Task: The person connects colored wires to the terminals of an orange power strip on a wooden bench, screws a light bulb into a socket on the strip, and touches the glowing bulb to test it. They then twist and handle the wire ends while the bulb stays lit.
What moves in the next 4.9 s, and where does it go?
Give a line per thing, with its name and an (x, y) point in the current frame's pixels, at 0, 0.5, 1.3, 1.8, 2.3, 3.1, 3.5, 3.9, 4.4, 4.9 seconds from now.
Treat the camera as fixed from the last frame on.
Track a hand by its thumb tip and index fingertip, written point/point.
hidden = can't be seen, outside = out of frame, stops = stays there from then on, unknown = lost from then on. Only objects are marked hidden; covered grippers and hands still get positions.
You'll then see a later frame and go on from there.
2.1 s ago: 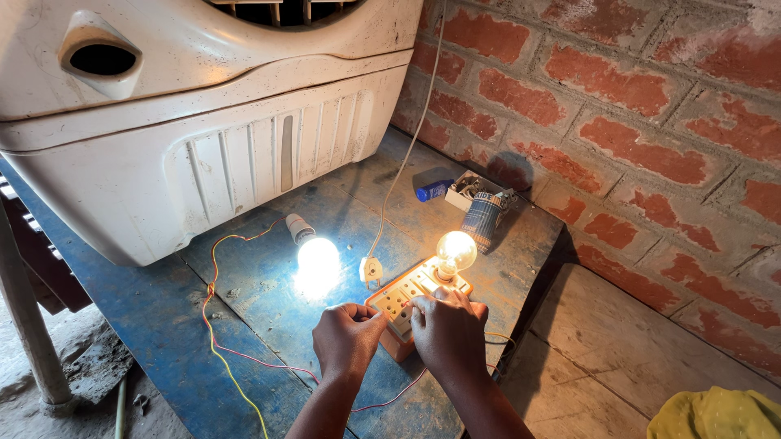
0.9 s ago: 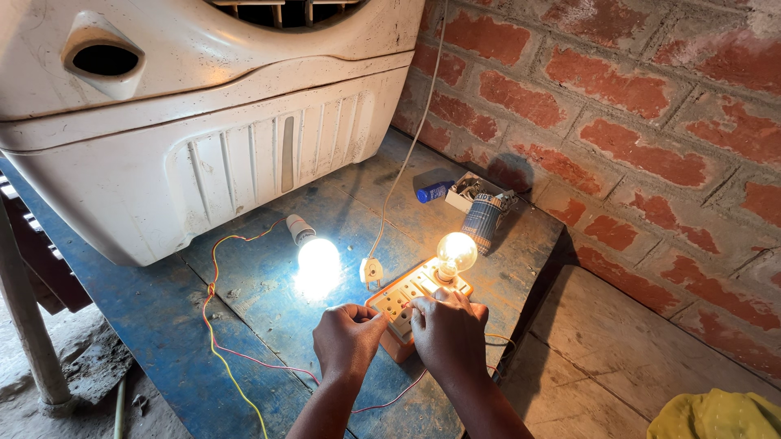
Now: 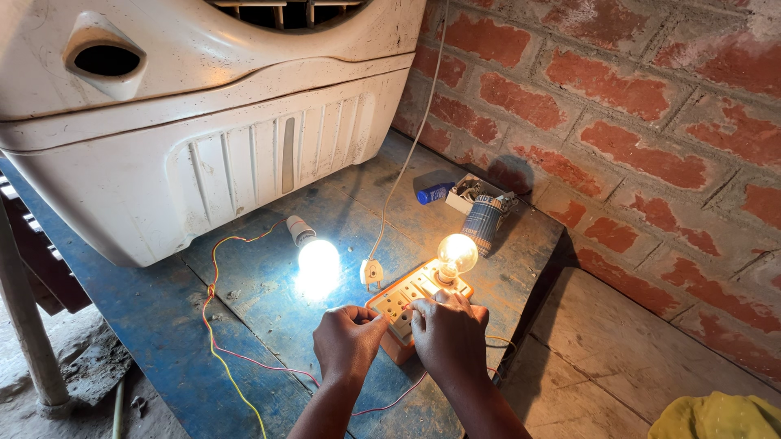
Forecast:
yellow wire: (234, 380) (233, 381) (232, 380) (233, 380) (234, 381) (233, 383) (234, 384) (232, 388) (229, 393) (182, 418)
red wire: (379, 409) (381, 409) (380, 409) (379, 410) (379, 410) (379, 411) (380, 410) (378, 426) (379, 432) outside
left hand: (384, 320)/(375, 325) (385, 320)/(375, 325) (385, 320)/(374, 324) (384, 319)/(375, 324) (385, 319)/(376, 324) (385, 319)/(376, 325) (386, 320)/(377, 328) (387, 319)/(375, 325) (367, 297)/(362, 328) (370, 310)/(328, 304)
right hand: (413, 311)/(413, 309) (412, 313)/(413, 309) (413, 312)/(413, 308) (414, 311)/(413, 308) (414, 313)/(413, 309) (413, 311)/(413, 307) (412, 313)/(416, 308) (417, 309)/(425, 300) (431, 315)/(439, 304) (445, 363)/(460, 329)

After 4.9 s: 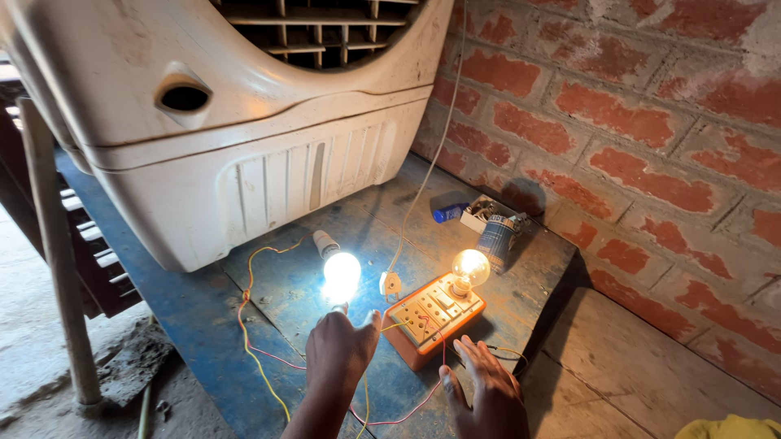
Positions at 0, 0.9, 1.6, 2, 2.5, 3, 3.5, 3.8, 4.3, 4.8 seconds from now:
left hand: (377, 318)/(338, 312) (357, 358)/(315, 320) (350, 327)/(296, 297) (349, 324)/(296, 296) (349, 318)/(298, 299) (350, 322)/(300, 303) (350, 323)/(301, 303) (349, 323)/(299, 303) (349, 324)/(298, 305) (346, 330)/(305, 296)
right hand: (446, 370)/(461, 339) (438, 393)/(459, 348) (441, 380)/(462, 342) (453, 382)/(460, 333) (460, 358)/(446, 296) (459, 339)/(425, 290) (455, 353)/(427, 293) (457, 354)/(428, 292) (457, 352)/(426, 293) (455, 332)/(423, 291)

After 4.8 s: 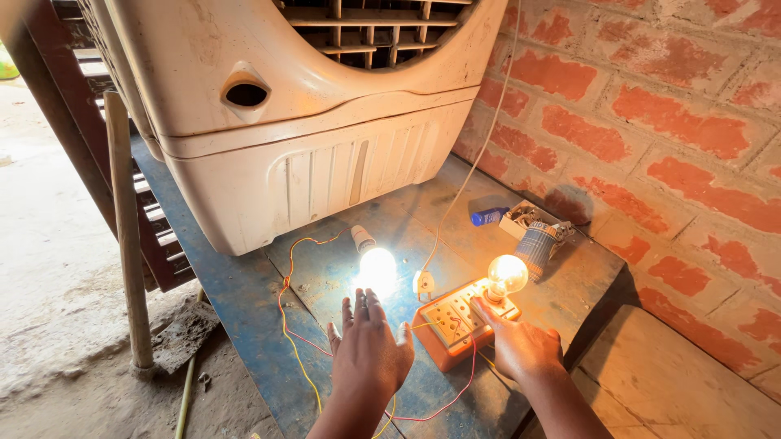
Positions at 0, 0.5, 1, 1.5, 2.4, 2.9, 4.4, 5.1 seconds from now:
left hand: (402, 328)/(364, 291) (409, 336)/(372, 303) stops
right hand: (507, 341)/(475, 298) (503, 340)/(476, 297) (506, 347)/(477, 296) (508, 348)/(478, 296) (516, 363)/(480, 298) (518, 367)/(478, 298) (520, 361)/(479, 298) (507, 351)/(475, 299)

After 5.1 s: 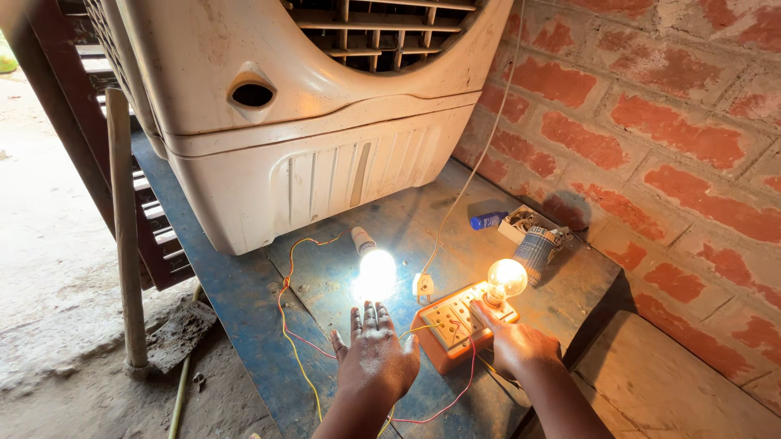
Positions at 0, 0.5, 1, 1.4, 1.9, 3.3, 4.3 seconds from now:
right hand: (507, 354)/(475, 302) (508, 350)/(477, 300) (507, 353)/(478, 300) (508, 355)/(479, 299) (509, 355)/(479, 299) (511, 369)/(480, 299) (511, 372)/(482, 301)

